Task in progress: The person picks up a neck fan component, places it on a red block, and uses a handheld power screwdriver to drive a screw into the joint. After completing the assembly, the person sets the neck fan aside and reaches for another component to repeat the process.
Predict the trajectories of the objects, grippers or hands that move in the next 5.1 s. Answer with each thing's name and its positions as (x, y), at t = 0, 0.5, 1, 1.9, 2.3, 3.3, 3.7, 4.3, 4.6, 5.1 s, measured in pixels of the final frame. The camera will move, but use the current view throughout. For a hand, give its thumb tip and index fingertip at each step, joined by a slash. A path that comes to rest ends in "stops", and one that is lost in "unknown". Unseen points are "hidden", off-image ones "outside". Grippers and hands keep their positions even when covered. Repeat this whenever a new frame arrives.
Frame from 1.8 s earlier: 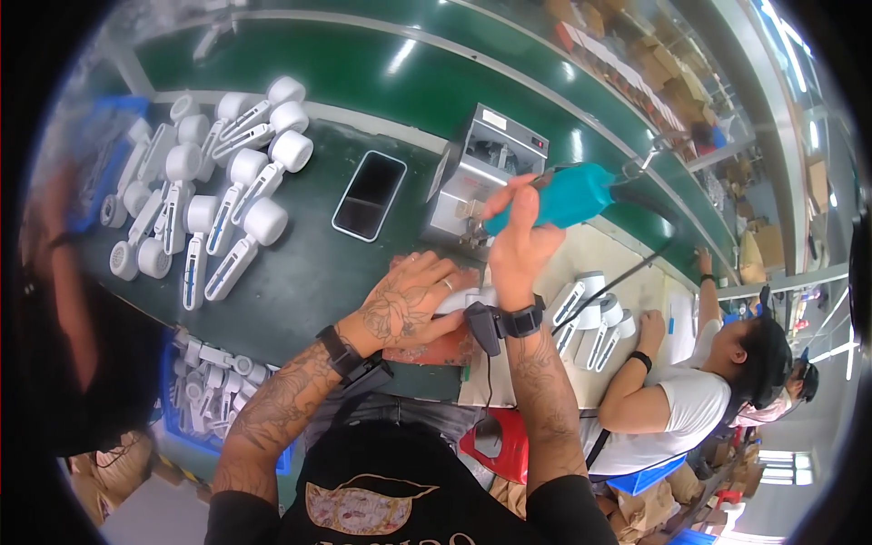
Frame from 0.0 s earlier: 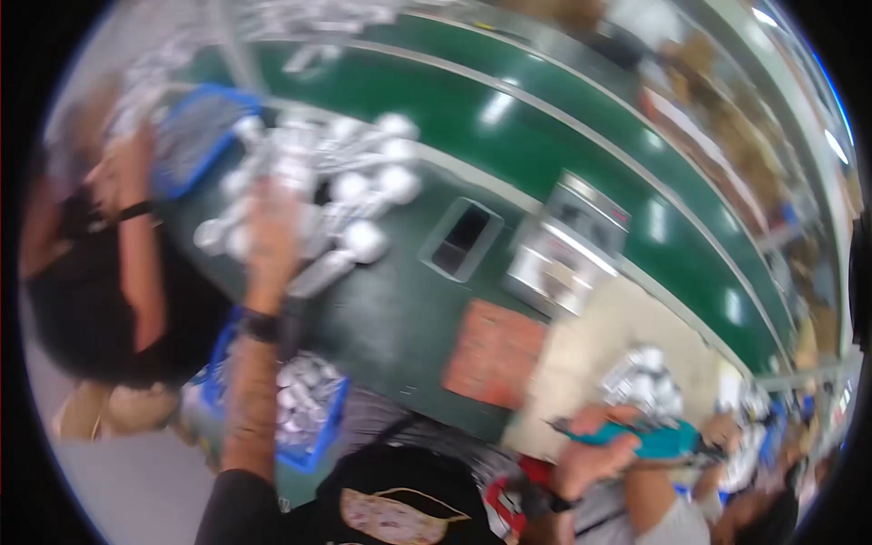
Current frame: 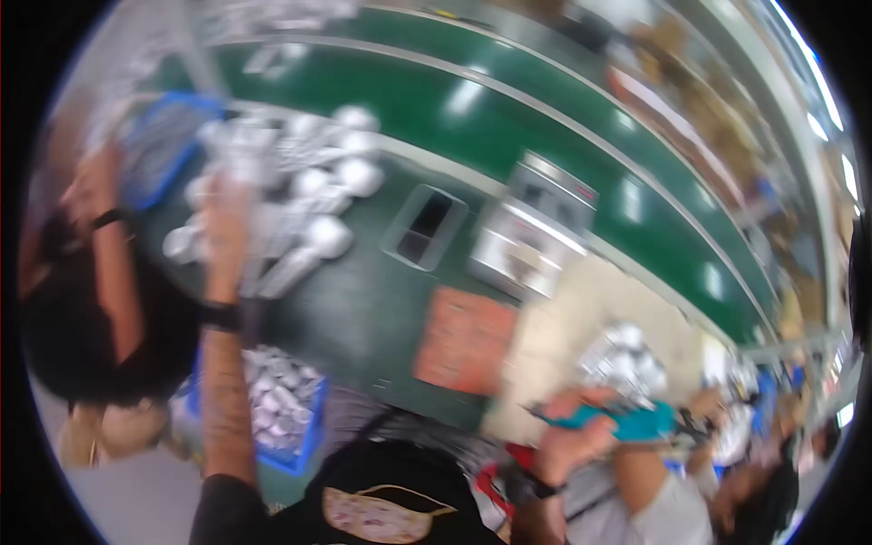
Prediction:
teal power screwdriver: (620, 422) (612, 449) (619, 410) (599, 246) (606, 288) (592, 299) (595, 250) (603, 343) (595, 345) (632, 383)
white neck fan component: (245, 153) (267, 167) stops
white neck fan component: (615, 340) (615, 340) (601, 341) (509, 337) (513, 342) (506, 344) (504, 339) (507, 340) (507, 341) (515, 376)
left hand: (236, 208)/(230, 188) (611, 355)/(604, 330) (590, 345)/(581, 330) (496, 355)/(513, 325) (500, 352)/(517, 322) (501, 352)/(512, 324) (495, 349)/(512, 323) (494, 349)/(511, 323) (497, 350)/(512, 323) (472, 385)/(494, 360)
right hand: (607, 422)/(588, 389) (585, 458)/(572, 418) (600, 401)/(590, 383) (570, 235)/(560, 229) (573, 279)/(558, 269) (565, 293)/(548, 292) (559, 234)/(551, 231) (575, 338)/(561, 317) (565, 341)/(555, 331) (633, 384)/(602, 352)

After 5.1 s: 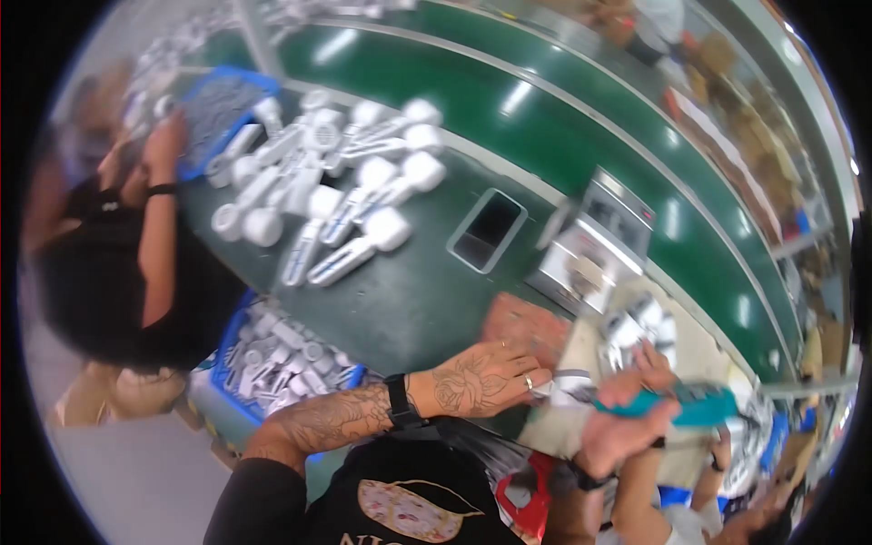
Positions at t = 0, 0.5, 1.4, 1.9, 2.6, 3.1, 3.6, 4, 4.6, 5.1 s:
teal power screwdriver: (674, 406) (650, 445) (635, 420) (650, 412) (653, 377) (652, 379) (673, 369) (661, 268) (656, 338) (643, 338)
white neck fan component: (559, 388) (261, 131) hidden hidden hidden hidden hidden hidden hidden hidden
white neck fan component: hidden (626, 344) (606, 367) (573, 361) (551, 365) (551, 371) (558, 365) (550, 353) stops
left hand: (515, 393)/(541, 371) (272, 146)/(259, 132) (563, 378)/(582, 348) (551, 370)/(562, 347) (537, 375)/(555, 348) (534, 378)/(546, 355) (546, 369)/(551, 342) (543, 370)/(554, 336) stops
right hand: (675, 408)/(650, 373) (638, 453)/(620, 417) (614, 414)/(604, 391) (625, 407)/(615, 377) (632, 376)/(615, 337) (623, 377)/(612, 333) (657, 369)/(636, 317) (633, 252)/(622, 245) (632, 328)/(618, 309) (616, 324)/(600, 328)

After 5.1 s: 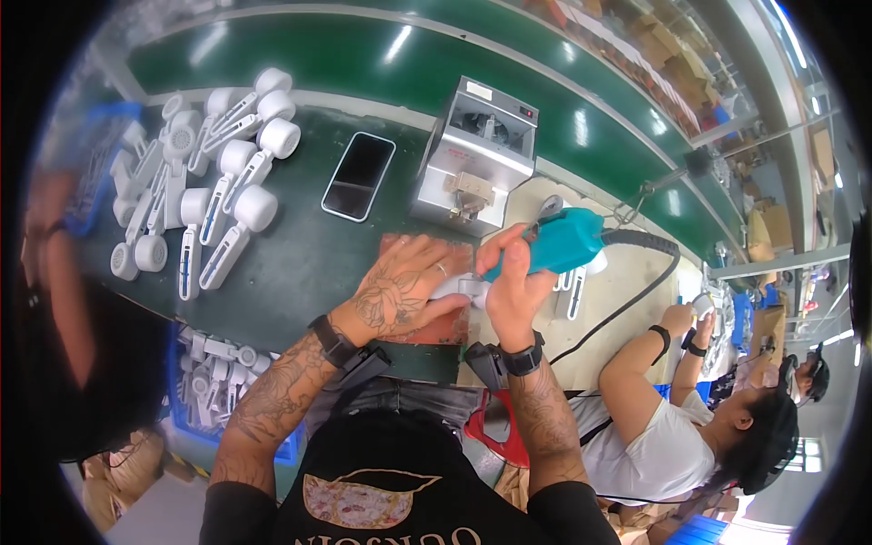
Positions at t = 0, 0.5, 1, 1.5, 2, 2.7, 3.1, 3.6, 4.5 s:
teal power screwdriver: (553, 245) (546, 165) (584, 262) (562, 272) (554, 265) (600, 372) (586, 378) (597, 389) (559, 169)
white neck fan component: (461, 287) (450, 284) (465, 282) (457, 287) (452, 291) (139, 146) hidden hidden hidden
white neck fan component: (550, 210) (550, 210) (550, 210) (550, 210) (550, 210) (550, 210) (550, 210) (552, 228) (462, 276)
left hand: (461, 301)/(457, 266) (451, 299)/(463, 256) (452, 294)/(465, 252) (449, 296)/(459, 266) (447, 300)/(465, 269) (127, 170)/(139, 166) (501, 268)/(488, 243) (557, 247)/(533, 232) (452, 291)/(462, 257)
right hand: (516, 236)/(502, 245) (510, 151)/(499, 151) (548, 256)/(526, 238) (522, 268)/(505, 258) (513, 271)/(505, 258) (593, 379)/(567, 339) (560, 393)/(544, 349) (562, 401)/(555, 355) (527, 157)/(508, 153)

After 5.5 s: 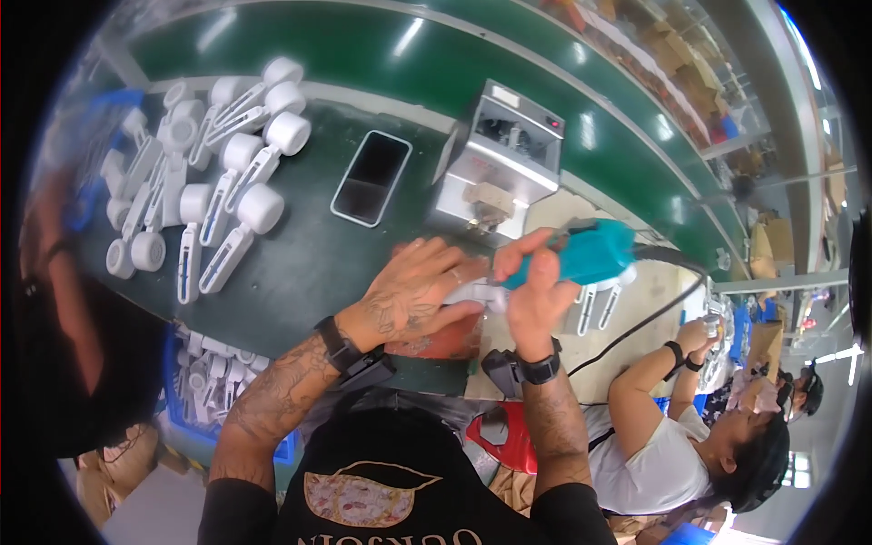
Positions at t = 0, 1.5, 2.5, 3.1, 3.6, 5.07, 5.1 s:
teal power screwdriver: (578, 258) (601, 292) (635, 370) (607, 402) (607, 406) (606, 327) (606, 328)
white neck fan component: (476, 294) (483, 295) (460, 317) hidden hidden hidden hidden
white neck fan component: (599, 263) (599, 263) (599, 263) (599, 263) (589, 251) (485, 318) (485, 318)
left hand: (474, 309)/(482, 268) (473, 304)/(488, 270) (439, 326)/(448, 293) (485, 229)/(480, 199) (580, 263)/(569, 246) (476, 333)/(483, 306) (476, 333)/(482, 306)
right hand: (551, 254)/(529, 240) (574, 292)/(548, 263) (643, 378)/(605, 325) (584, 419)/(565, 368) (585, 419)/(572, 372) (588, 340)/(553, 280) (587, 340)/(552, 280)

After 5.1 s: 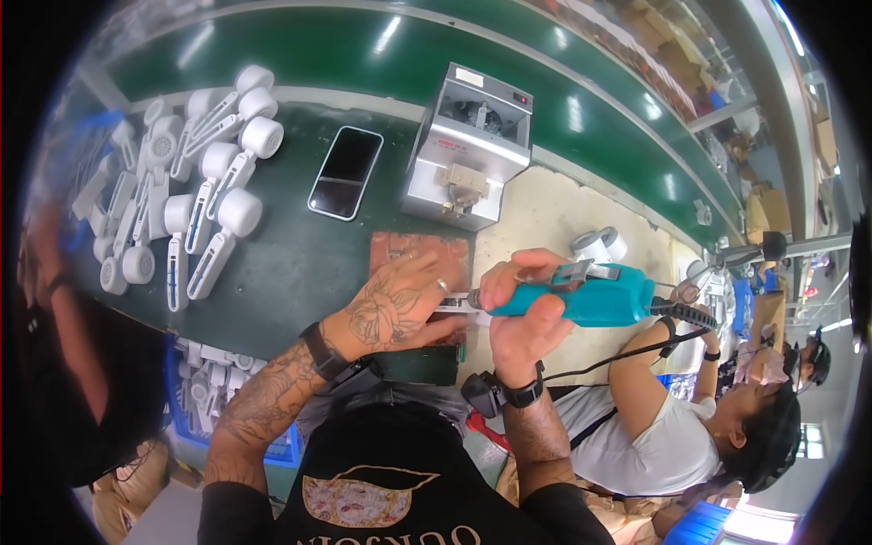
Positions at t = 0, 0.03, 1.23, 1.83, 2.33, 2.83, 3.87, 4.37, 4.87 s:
teal power screwdriver: (579, 297) (579, 298) (569, 172) (576, 231) (555, 239) (566, 212) (560, 272) (577, 281) (593, 370)
white neck fan component: (459, 302) (459, 302) (463, 292) (464, 285) (458, 286) (461, 284) (455, 287) (459, 296) (105, 191)
left hand: (453, 319)/(457, 291) (453, 319)/(456, 290) (452, 306)/(462, 269) (454, 299)/(464, 261) (455, 303)/(458, 266) (454, 302)/(457, 263) (449, 297)/(461, 265) (444, 310)/(456, 273) (127, 201)/(118, 183)
right hand: (558, 312)/(520, 255) (557, 312)/(519, 255) (531, 166)/(508, 143) (542, 229)/(513, 206) (517, 237)/(497, 231) (520, 203)/(498, 202) (523, 276)/(504, 256) (552, 282)/(527, 263) (576, 382)/(552, 336)

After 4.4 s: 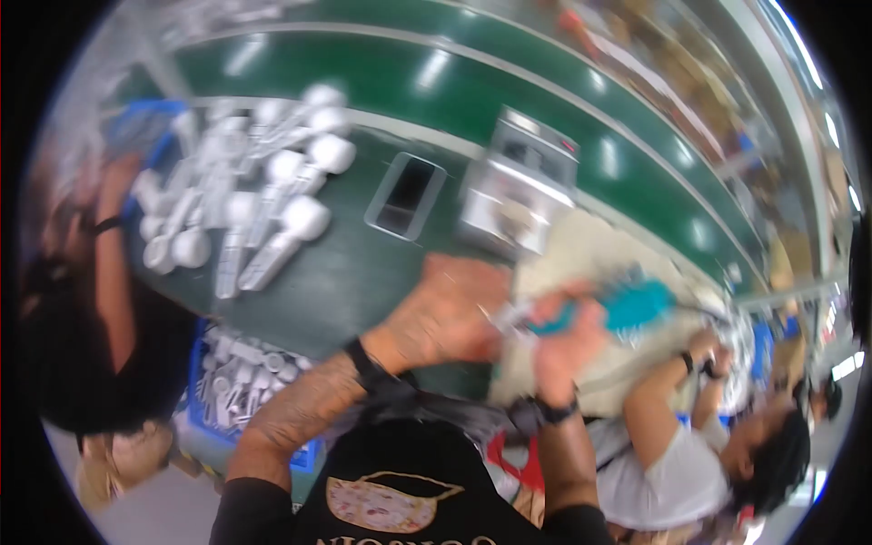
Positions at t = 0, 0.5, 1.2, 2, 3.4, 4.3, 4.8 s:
teal power screwdriver: (613, 309) (621, 390) (626, 416) (617, 219) (596, 259) (618, 284) (602, 293)
white neck fan component: (507, 317) (174, 167) hidden hidden hidden hidden hidden
white neck fan component: hidden hidden (633, 304) (522, 299) (510, 293) stops
left hand: (491, 330)/(506, 296) (195, 183)/(188, 164) (604, 312)/(594, 295) (497, 316)/(508, 280) (501, 317)/(507, 282) (495, 311)/(509, 279) (496, 311)/(513, 279)
right hand: (592, 308)/(570, 292) (606, 398)/(587, 360) (606, 419)/(593, 381) (587, 215)/(567, 197) (568, 253)/(549, 257) (590, 274)/(567, 257) (570, 291)/(554, 283)

